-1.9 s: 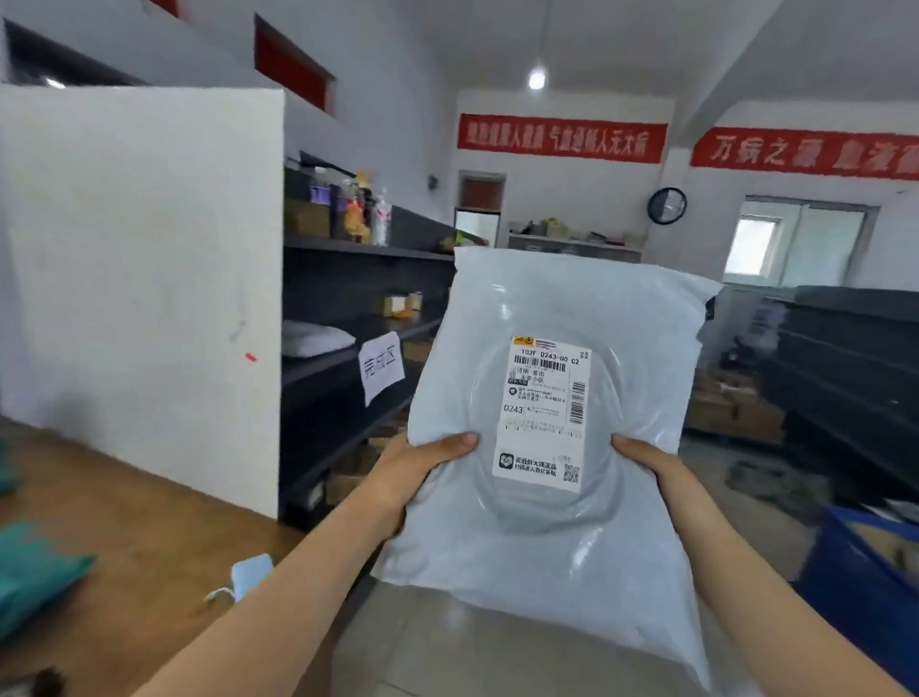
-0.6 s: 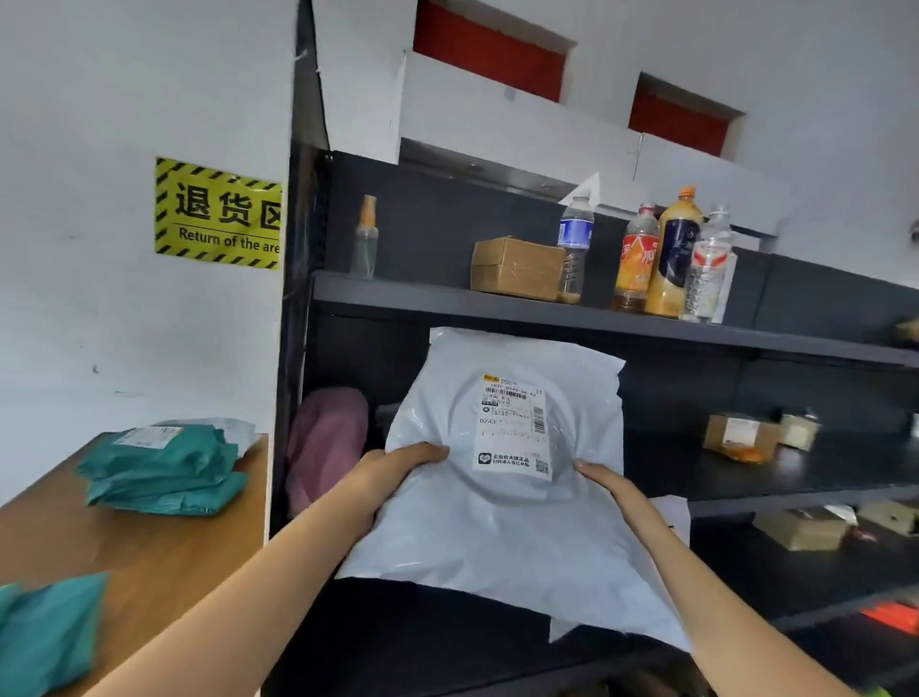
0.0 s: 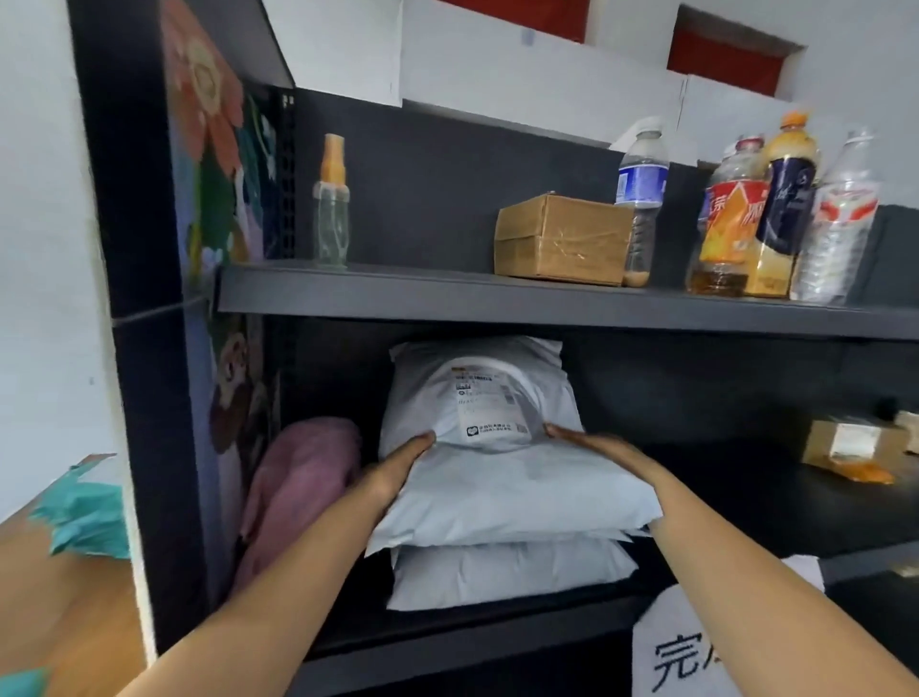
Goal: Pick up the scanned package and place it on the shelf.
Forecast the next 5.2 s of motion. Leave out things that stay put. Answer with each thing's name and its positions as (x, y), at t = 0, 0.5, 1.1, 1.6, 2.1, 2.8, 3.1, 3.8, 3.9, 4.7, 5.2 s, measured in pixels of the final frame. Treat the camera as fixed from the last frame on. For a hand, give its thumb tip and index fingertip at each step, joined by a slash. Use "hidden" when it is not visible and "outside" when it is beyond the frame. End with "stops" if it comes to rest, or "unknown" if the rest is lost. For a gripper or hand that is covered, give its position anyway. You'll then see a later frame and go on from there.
large puffy gray mailer bag: (495, 453) (442, 516) stops
stack of flat gray mailer bags: (201, 462) (201, 462) (201, 462) (201, 462) (201, 462) (201, 462) (201, 462) (201, 462) (201, 462) (186, 478) (192, 483)
left hand: (436, 425)/(417, 453) (396, 511)/(382, 477) unknown
right hand: (542, 427)/(550, 437) (554, 493)/(563, 442) unknown

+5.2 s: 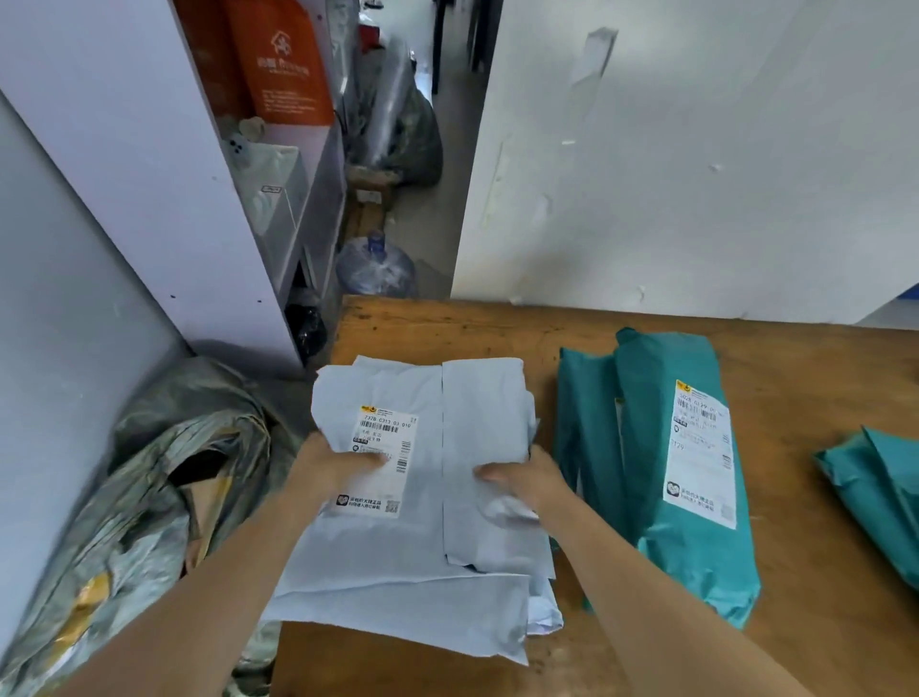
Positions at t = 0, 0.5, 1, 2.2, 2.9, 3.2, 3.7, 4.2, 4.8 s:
stack of flat gray mailer bags: (424, 489) (387, 489) (794, 272) outside outside outside outside outside outside
left hand: (378, 461)/(365, 444) (342, 469)/(343, 447) (799, 234)/(803, 187) outside outside outside outside outside outside
right hand: (475, 465)/(497, 454) (443, 469)/(461, 471) outside unknown

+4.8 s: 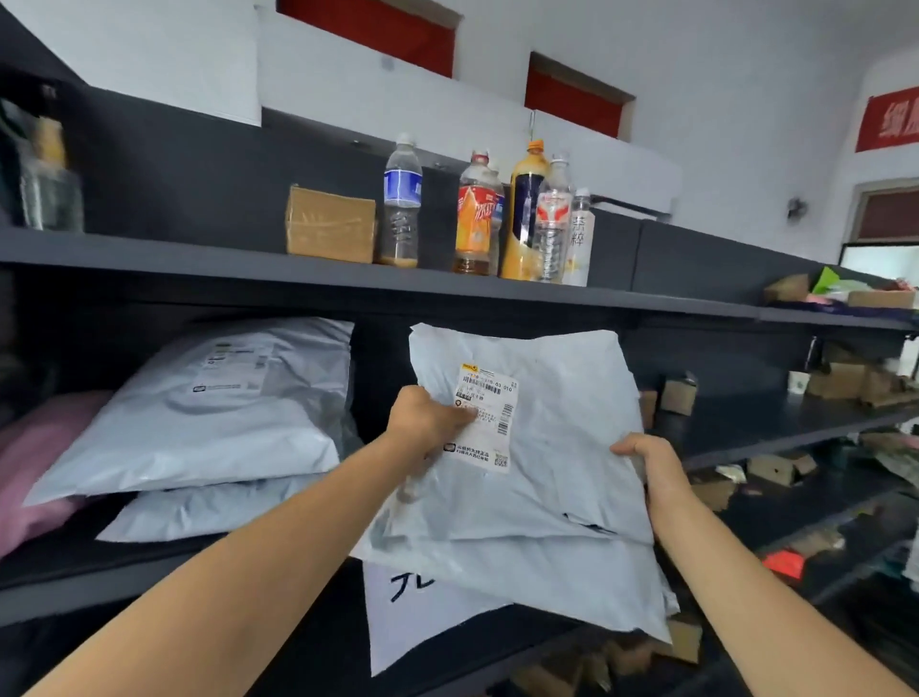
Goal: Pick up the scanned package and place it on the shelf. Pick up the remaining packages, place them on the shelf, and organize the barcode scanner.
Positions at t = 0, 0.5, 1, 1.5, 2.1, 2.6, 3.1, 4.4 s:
stack of flat gray mailer bags: (524, 467) (444, 441) (434, 453) stops
left hand: (476, 408)/(453, 410) (433, 408)/(403, 400) (413, 388)/(408, 396) outside unknown
right hand: (596, 442)/(595, 441) (482, 394)/(486, 388) (418, 391)/(411, 385) outside unknown

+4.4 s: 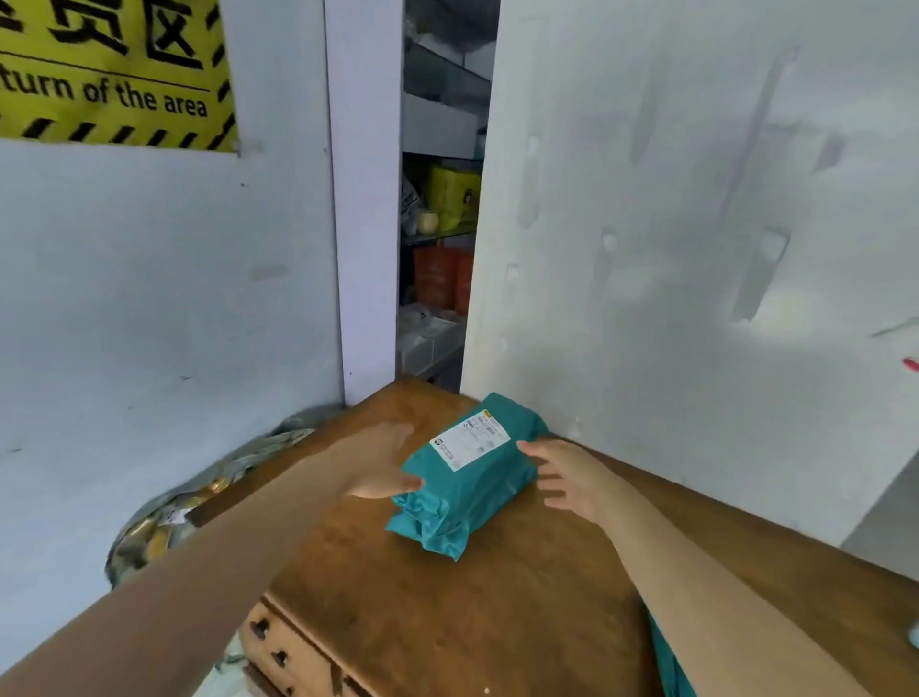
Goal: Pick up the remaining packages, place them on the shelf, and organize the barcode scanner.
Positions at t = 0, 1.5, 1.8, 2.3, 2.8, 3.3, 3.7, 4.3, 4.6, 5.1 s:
thick bundle of teal mailer bags: (467, 471) (704, 430) outside hidden hidden hidden outside outside outside (863, 249)
left hand: (429, 471)/(413, 419) (687, 391)/(707, 414) outside unknown
right hand: (507, 447)/(527, 453) (730, 410)/(707, 432) outside unknown

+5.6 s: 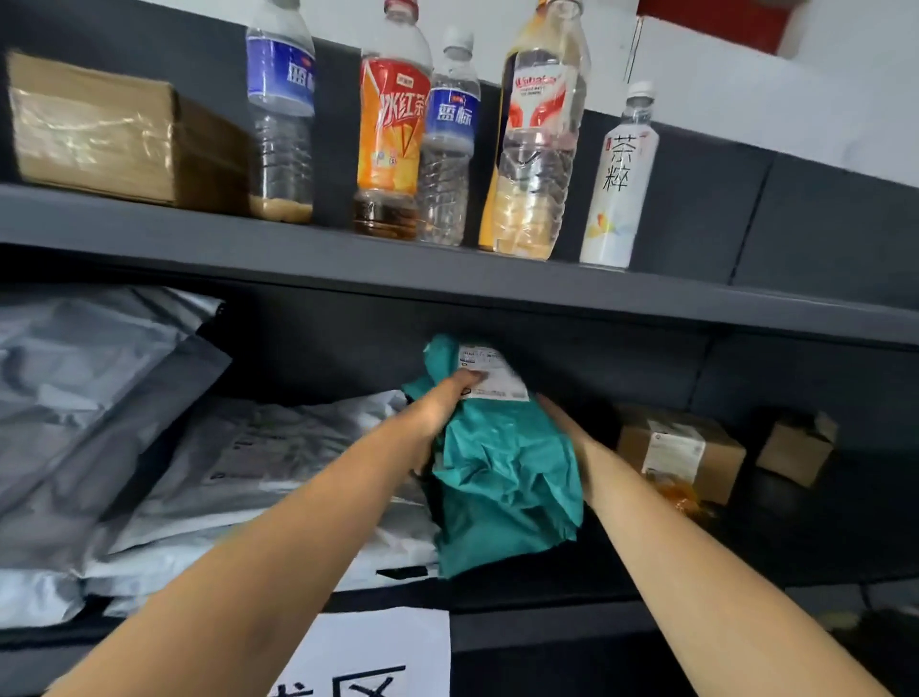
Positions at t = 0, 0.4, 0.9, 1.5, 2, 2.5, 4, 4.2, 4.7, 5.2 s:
thick bundle of teal mailer bags: (495, 457) (498, 460) (478, 440) stops
left hand: (497, 368)/(498, 400) (467, 347)/(461, 375) (327, 441)/(307, 404) unknown
right hand: (527, 401)/(498, 413) (531, 375)/(500, 412) (430, 404)/(450, 386) unknown

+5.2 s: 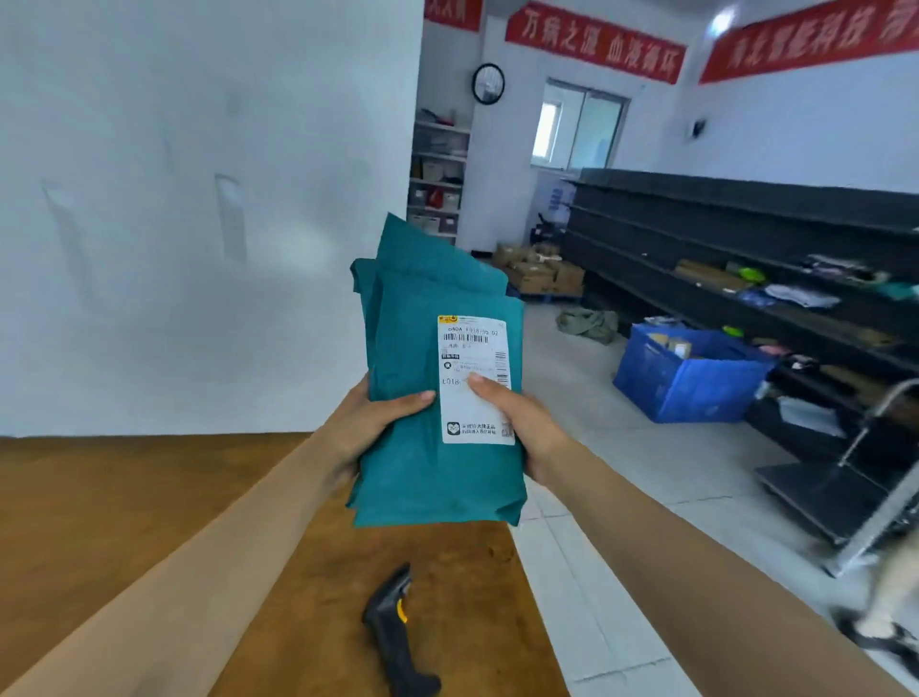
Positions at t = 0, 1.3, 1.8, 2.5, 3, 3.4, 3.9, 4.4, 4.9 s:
flatter bundle of teal mailer bags: (438, 381) (642, 235) (541, 230) (415, 211) (359, 198) (344, 214) (357, 214) (357, 214) hidden
left hand: (455, 400)/(443, 371) (643, 252)/(634, 233) (544, 232)/(529, 220) (416, 204)/(405, 202) (347, 194)/(335, 193) (339, 211)/(332, 216) (366, 173)/(358, 169) (413, 211)/(400, 207) (559, 301)/(552, 294)
right hand: (478, 384)/(471, 383) (661, 246)/(652, 241) (552, 227)/(542, 227) (418, 202)/(409, 206) (354, 185)/(342, 193) (331, 201)/(321, 207) (356, 182)/(350, 180) (403, 208)/(394, 205) (509, 278)/(506, 276)

